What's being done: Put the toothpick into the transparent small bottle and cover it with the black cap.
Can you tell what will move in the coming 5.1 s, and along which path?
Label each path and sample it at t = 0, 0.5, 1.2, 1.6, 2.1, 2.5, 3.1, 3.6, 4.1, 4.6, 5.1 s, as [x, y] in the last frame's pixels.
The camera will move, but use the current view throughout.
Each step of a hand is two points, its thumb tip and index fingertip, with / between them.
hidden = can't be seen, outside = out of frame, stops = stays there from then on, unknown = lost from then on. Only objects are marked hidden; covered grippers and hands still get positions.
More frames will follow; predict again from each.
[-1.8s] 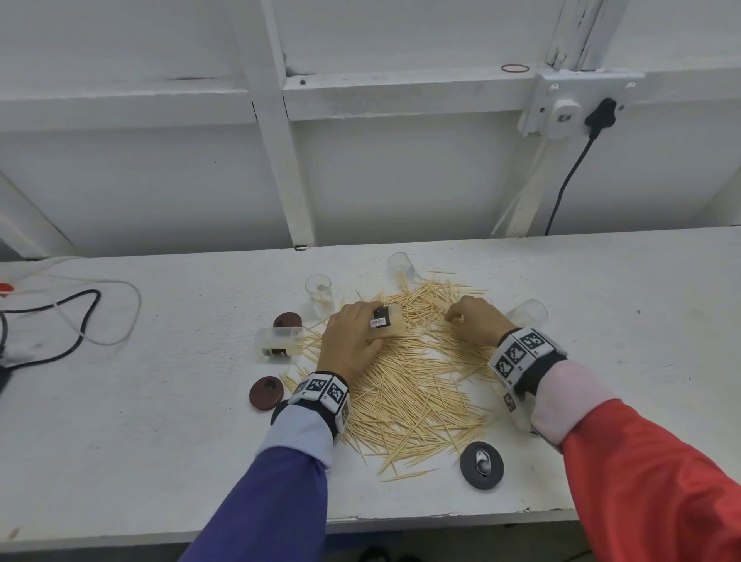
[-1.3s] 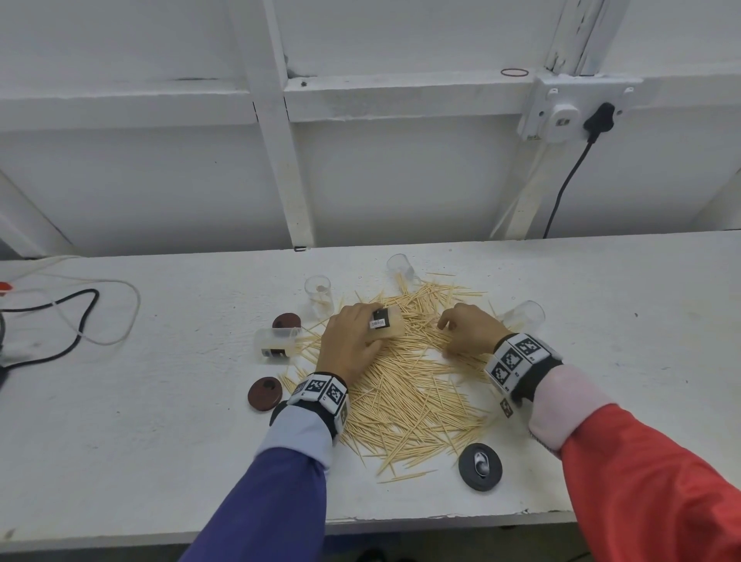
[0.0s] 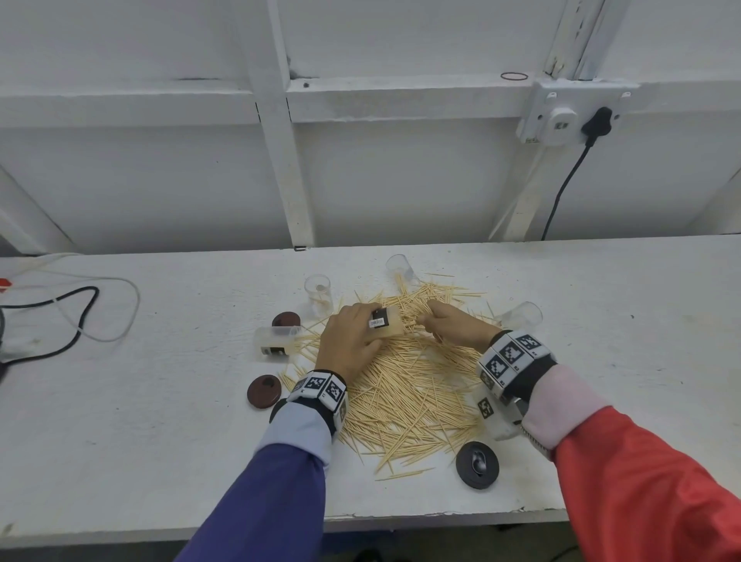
bunch of toothpicks: [415, 323] [413, 324] [408, 322] [411, 313] [407, 312] [408, 311] [405, 309] [400, 306] [404, 305] hidden hidden
right hand: [416, 317]/[427, 323] [413, 323]/[419, 325] [409, 333]/[412, 330] [420, 326]/[409, 307] [405, 322]/[401, 309] [418, 324]/[409, 304] [415, 318]/[405, 301] [403, 312]/[402, 293] [420, 319]/[412, 275] [407, 335]/[399, 280] [407, 337]/[388, 291]

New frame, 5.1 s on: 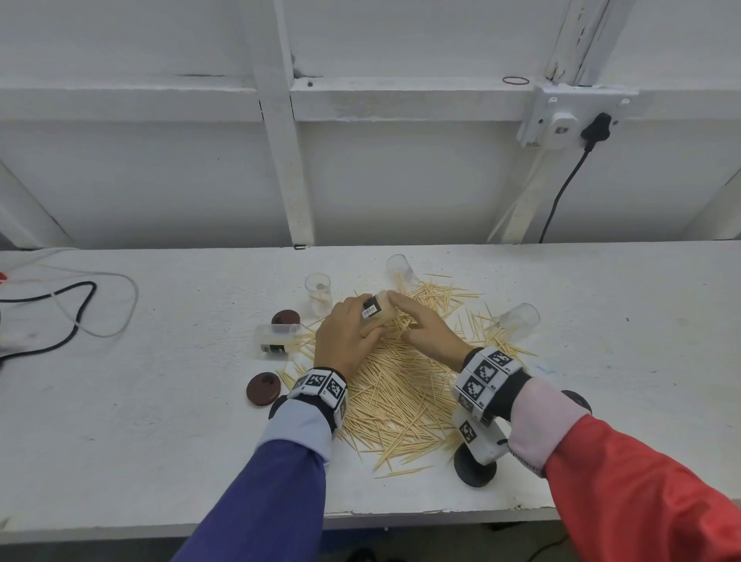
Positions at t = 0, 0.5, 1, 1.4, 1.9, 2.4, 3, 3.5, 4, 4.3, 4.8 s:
small clear bottle with black label: [374, 311] [378, 311] [396, 300] [385, 314] [386, 316] [373, 311] [371, 312] [367, 311] [370, 313] [371, 314] [377, 319]
bunch of toothpicks: hidden hidden hidden hidden hidden hidden hidden [413, 318] [407, 307] [403, 310] [395, 309]
left hand: [387, 325]/[368, 296] [387, 326]/[372, 295] [390, 330]/[373, 282] [379, 331]/[377, 293] [384, 331]/[383, 294] [380, 327]/[373, 297] [371, 330]/[368, 300] [369, 326]/[363, 296] [375, 328]/[366, 299] [380, 328]/[368, 299] [380, 334]/[372, 313]
right hand: [406, 336]/[388, 290] [400, 343]/[395, 285] [397, 322]/[408, 293] [386, 335]/[393, 303] [387, 333]/[393, 301] [404, 347]/[398, 318] [405, 333]/[406, 328] [423, 321]/[426, 331] [411, 309]/[419, 314] [414, 316]/[417, 319] [404, 303]/[407, 303]

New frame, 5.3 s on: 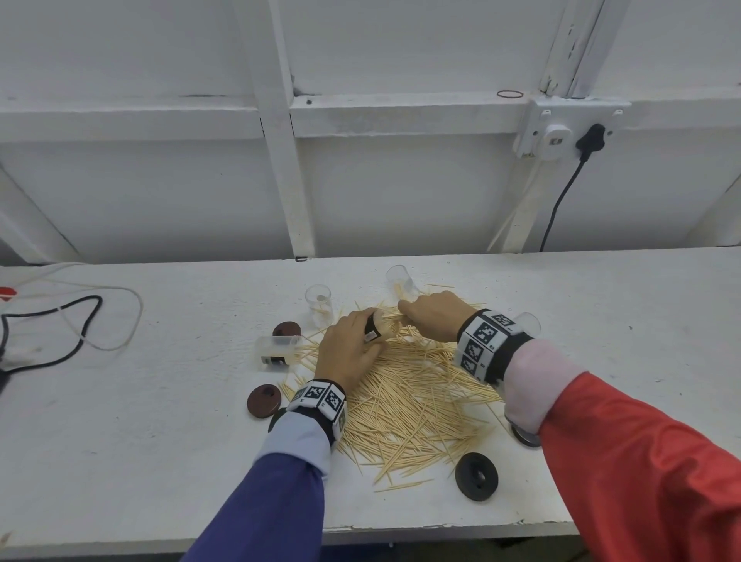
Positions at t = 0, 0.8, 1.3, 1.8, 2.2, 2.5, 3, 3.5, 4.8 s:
left hand: [385, 342]/[375, 311] [386, 343]/[374, 317] [388, 345]/[377, 318] [389, 340]/[376, 310] [387, 339]/[375, 308] [386, 339]/[374, 309] [384, 338]/[374, 305] [380, 340]/[374, 307] [368, 337]/[361, 306]
right hand: [413, 315]/[411, 310] [403, 317]/[395, 308] [388, 325]/[381, 307] [393, 306]/[393, 305] [389, 303]/[384, 298] [396, 300]/[391, 294] [379, 333]/[382, 310] [385, 334]/[384, 304] [420, 331]/[424, 341]

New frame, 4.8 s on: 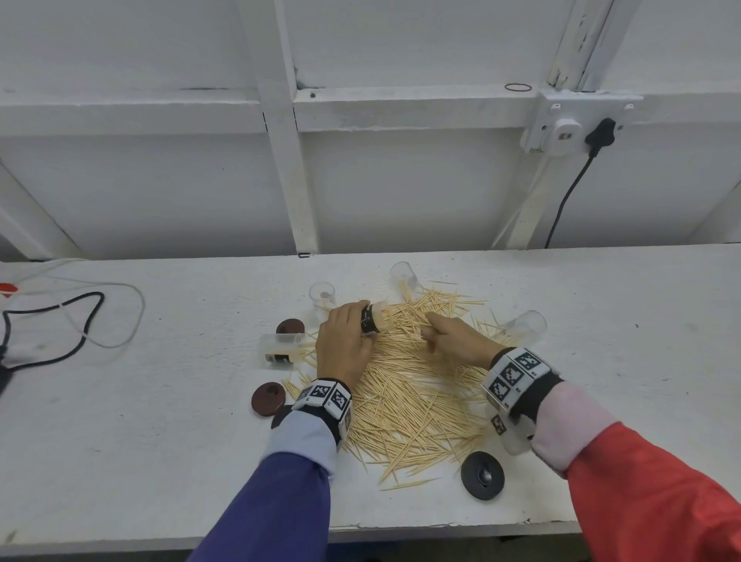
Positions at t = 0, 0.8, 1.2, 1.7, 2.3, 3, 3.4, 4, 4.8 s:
small clear bottle with black label: [373, 317] [384, 330] stops
bunch of toothpicks: [419, 328] [404, 324] [402, 322] [404, 318] [406, 320] [405, 317] stops
left hand: [372, 335]/[365, 304] [383, 346]/[381, 313] [387, 343]/[379, 313] [386, 342]/[378, 312] [391, 346]/[383, 316] stops
right hand: [425, 329]/[429, 339] [410, 325]/[415, 327] [401, 325]/[404, 315] [410, 331]/[400, 310] [406, 327]/[400, 316] [403, 305]/[405, 308] [407, 317]/[411, 307] [404, 321]/[402, 315] [404, 316]/[405, 309]

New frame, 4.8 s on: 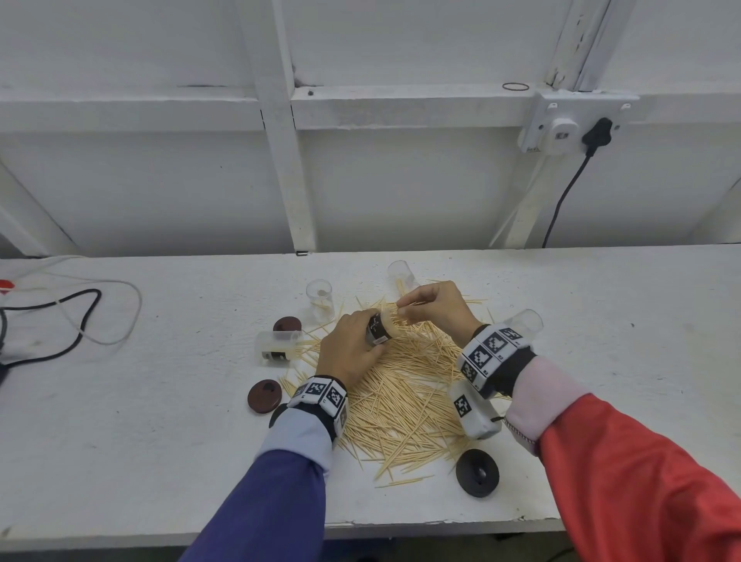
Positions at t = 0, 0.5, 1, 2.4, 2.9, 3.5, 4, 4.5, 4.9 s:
left hand: [390, 341]/[379, 312] [388, 340]/[376, 312] [390, 342]/[379, 312] [391, 327]/[378, 307] [396, 333]/[382, 304] [384, 336]/[370, 285] [379, 334]/[376, 299] [373, 334]/[370, 302] [371, 335]/[366, 305]
right hand: [400, 315]/[401, 307] [407, 321]/[399, 304] [401, 318]/[399, 314] [390, 302]/[387, 274] [400, 288]/[401, 271] [388, 335]/[397, 306] [388, 334]/[388, 303] [400, 325]/[399, 307] [392, 366]/[395, 336]

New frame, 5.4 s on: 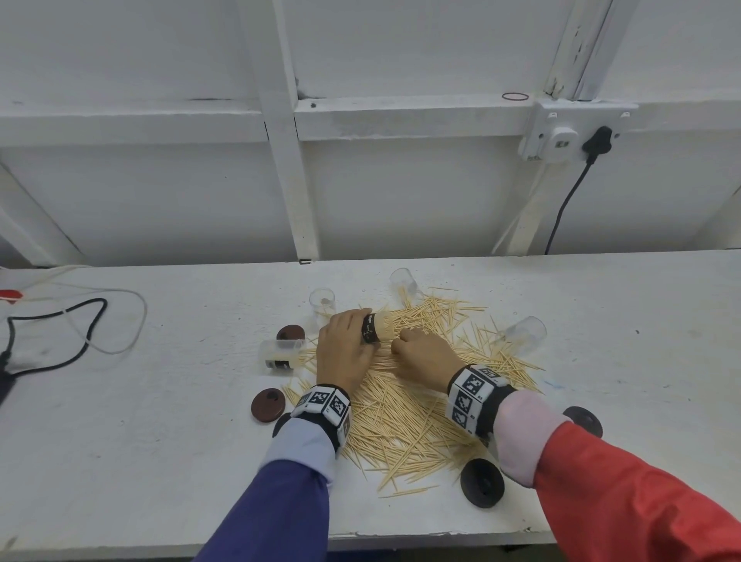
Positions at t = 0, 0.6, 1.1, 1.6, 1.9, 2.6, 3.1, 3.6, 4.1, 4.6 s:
small clear bottle with black label: [375, 327] [370, 322] [370, 325] [377, 330] [379, 332] [381, 332] [387, 339] stops
bunch of toothpicks: hidden [408, 341] [412, 326] [405, 327] [406, 329] [402, 324] [405, 331] [404, 322] [406, 325] [409, 325]
left hand: [376, 343]/[368, 312] [375, 338]/[362, 306] [377, 339]/[362, 309] [374, 347]/[372, 315] [386, 346]/[376, 315] [393, 344]/[379, 314] [401, 353]/[385, 324] stops
right hand: [398, 359]/[398, 350] [414, 346]/[421, 351] [414, 328]/[425, 337] [411, 331]/[421, 335] [413, 334]/[424, 333] [424, 331]/[418, 323] [423, 323]/[412, 316] [428, 319]/[409, 309] [420, 328]/[404, 310] [409, 327]/[400, 321]

